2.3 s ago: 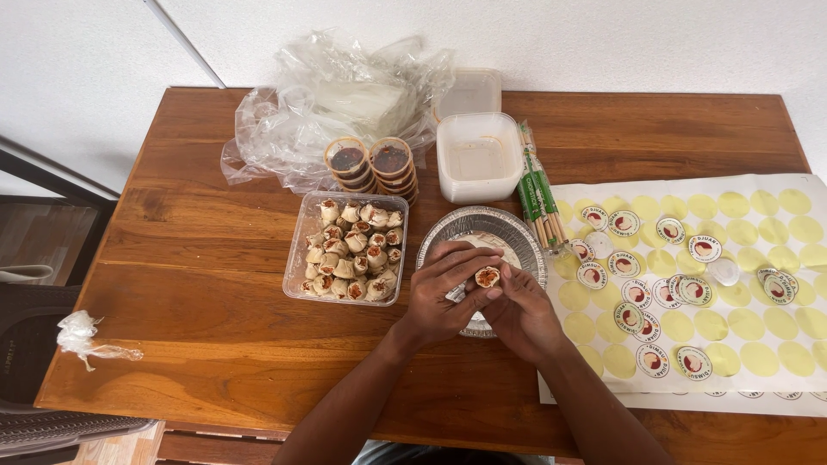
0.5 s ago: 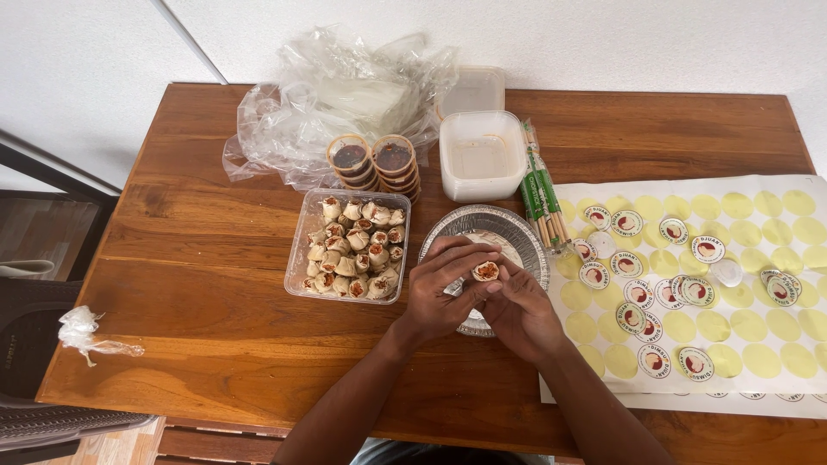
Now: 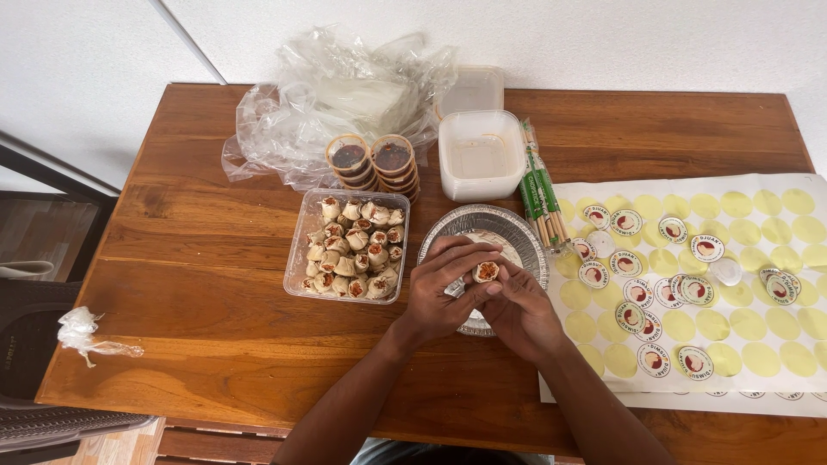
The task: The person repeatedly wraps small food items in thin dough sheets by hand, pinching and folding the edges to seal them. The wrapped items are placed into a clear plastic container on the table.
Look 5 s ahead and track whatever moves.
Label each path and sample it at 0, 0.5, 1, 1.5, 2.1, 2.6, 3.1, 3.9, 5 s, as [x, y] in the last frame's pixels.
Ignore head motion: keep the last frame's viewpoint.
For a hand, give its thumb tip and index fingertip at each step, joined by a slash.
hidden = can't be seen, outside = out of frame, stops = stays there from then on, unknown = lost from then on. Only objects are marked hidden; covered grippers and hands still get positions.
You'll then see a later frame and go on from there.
right hand: [504, 270]/[475, 261] [501, 269]/[473, 260] [504, 268]/[478, 264] [505, 268]/[477, 265] [500, 269]/[478, 277] [500, 266]/[486, 291] [499, 265]/[481, 285] [502, 260]/[478, 254] [501, 271]/[481, 263]

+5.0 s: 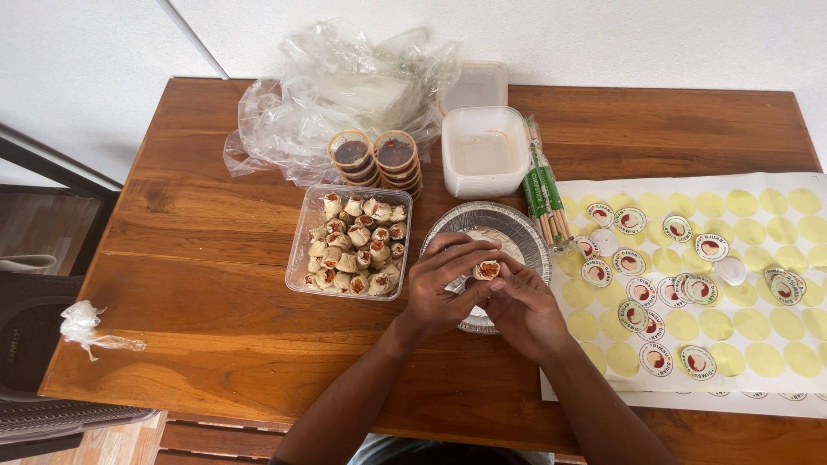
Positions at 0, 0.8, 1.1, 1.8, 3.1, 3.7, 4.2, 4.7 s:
dumpling with orange topping: [487, 270] [484, 270] [487, 274] [484, 271] [472, 297] [451, 312] stops
left hand: [506, 278]/[498, 252] [505, 279]/[498, 252] [510, 283]/[504, 254] [505, 281]/[500, 251] [500, 292]/[501, 241] [497, 268]/[503, 230] [500, 275]/[506, 238] [506, 285]/[514, 249]
right hand: [504, 269]/[483, 261] [507, 270]/[482, 265] [506, 267]/[479, 266] [501, 267]/[477, 269] [466, 314]/[475, 279] [439, 318]/[444, 288] [440, 320]/[443, 292] [439, 327]/[452, 281]

